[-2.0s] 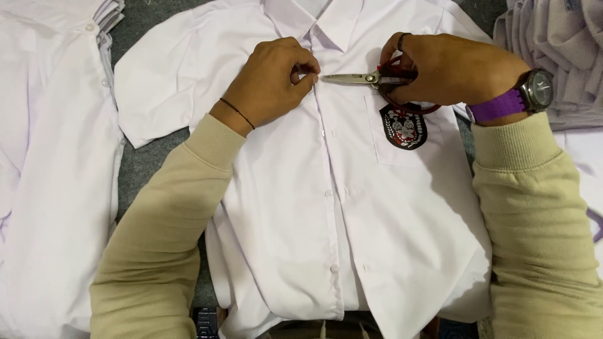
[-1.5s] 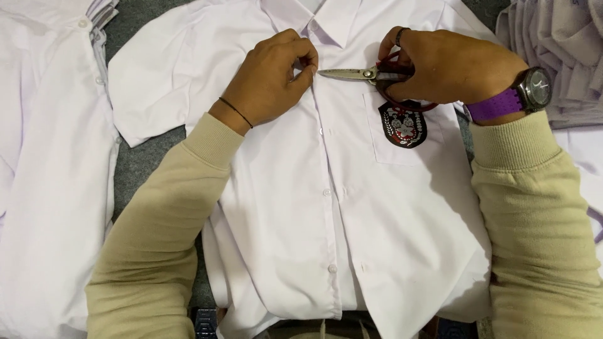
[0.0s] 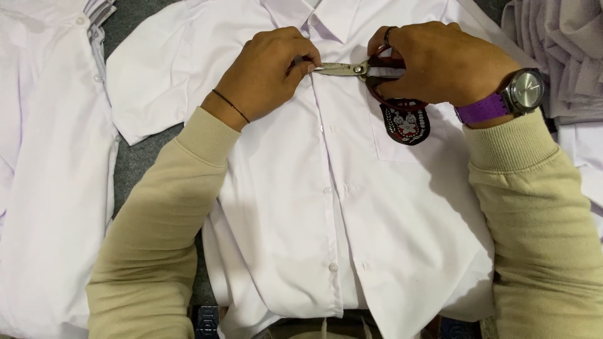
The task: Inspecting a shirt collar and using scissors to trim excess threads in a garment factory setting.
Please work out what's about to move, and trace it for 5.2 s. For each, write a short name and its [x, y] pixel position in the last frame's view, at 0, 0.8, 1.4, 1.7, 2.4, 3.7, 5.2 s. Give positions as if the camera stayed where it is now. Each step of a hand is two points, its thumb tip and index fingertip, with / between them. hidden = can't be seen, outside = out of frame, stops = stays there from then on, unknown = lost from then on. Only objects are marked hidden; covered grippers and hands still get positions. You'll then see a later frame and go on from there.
red-handled scissors: [369, 71] [365, 71] [361, 71] [359, 71] [378, 62] [384, 63] [432, 34]
left hand: [309, 62]/[319, 67] [301, 64]/[311, 67] [296, 65]/[311, 67] [295, 66]/[311, 66] [257, 8]/[253, 13] [311, 61]/[316, 63] [308, 63]/[322, 52]
right hand: [381, 90]/[376, 61] [378, 88]/[372, 58] [376, 88]/[368, 61] [373, 89]/[368, 65] [388, 79]/[375, 60] [395, 73]/[380, 54] [434, 61]/[446, 28]

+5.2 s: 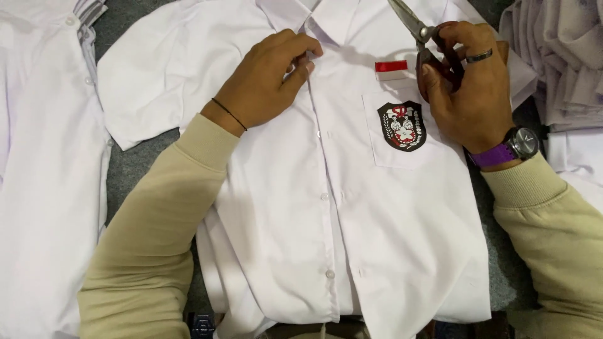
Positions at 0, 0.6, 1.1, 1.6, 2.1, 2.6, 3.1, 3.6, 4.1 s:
red-handled scissors: [428, 42] [405, 60] [421, 39] outside [460, 10] stops
left hand: [304, 68]/[318, 58] [219, 20]/outside [188, 13]/[185, 4] [185, 7]/outside outside outside [285, 42]/[288, 42] [294, 77]/[295, 74] [292, 74]/[295, 74]
right hand: [430, 68]/[442, 36] [411, 78]/[414, 48] [432, 61]/[430, 41] [469, 34]/[471, 3] [397, 38]/[400, 10] [357, 62]/[394, 15] [383, 48]/[373, 43] [301, 94]/[324, 88] [304, 85]/[325, 83]

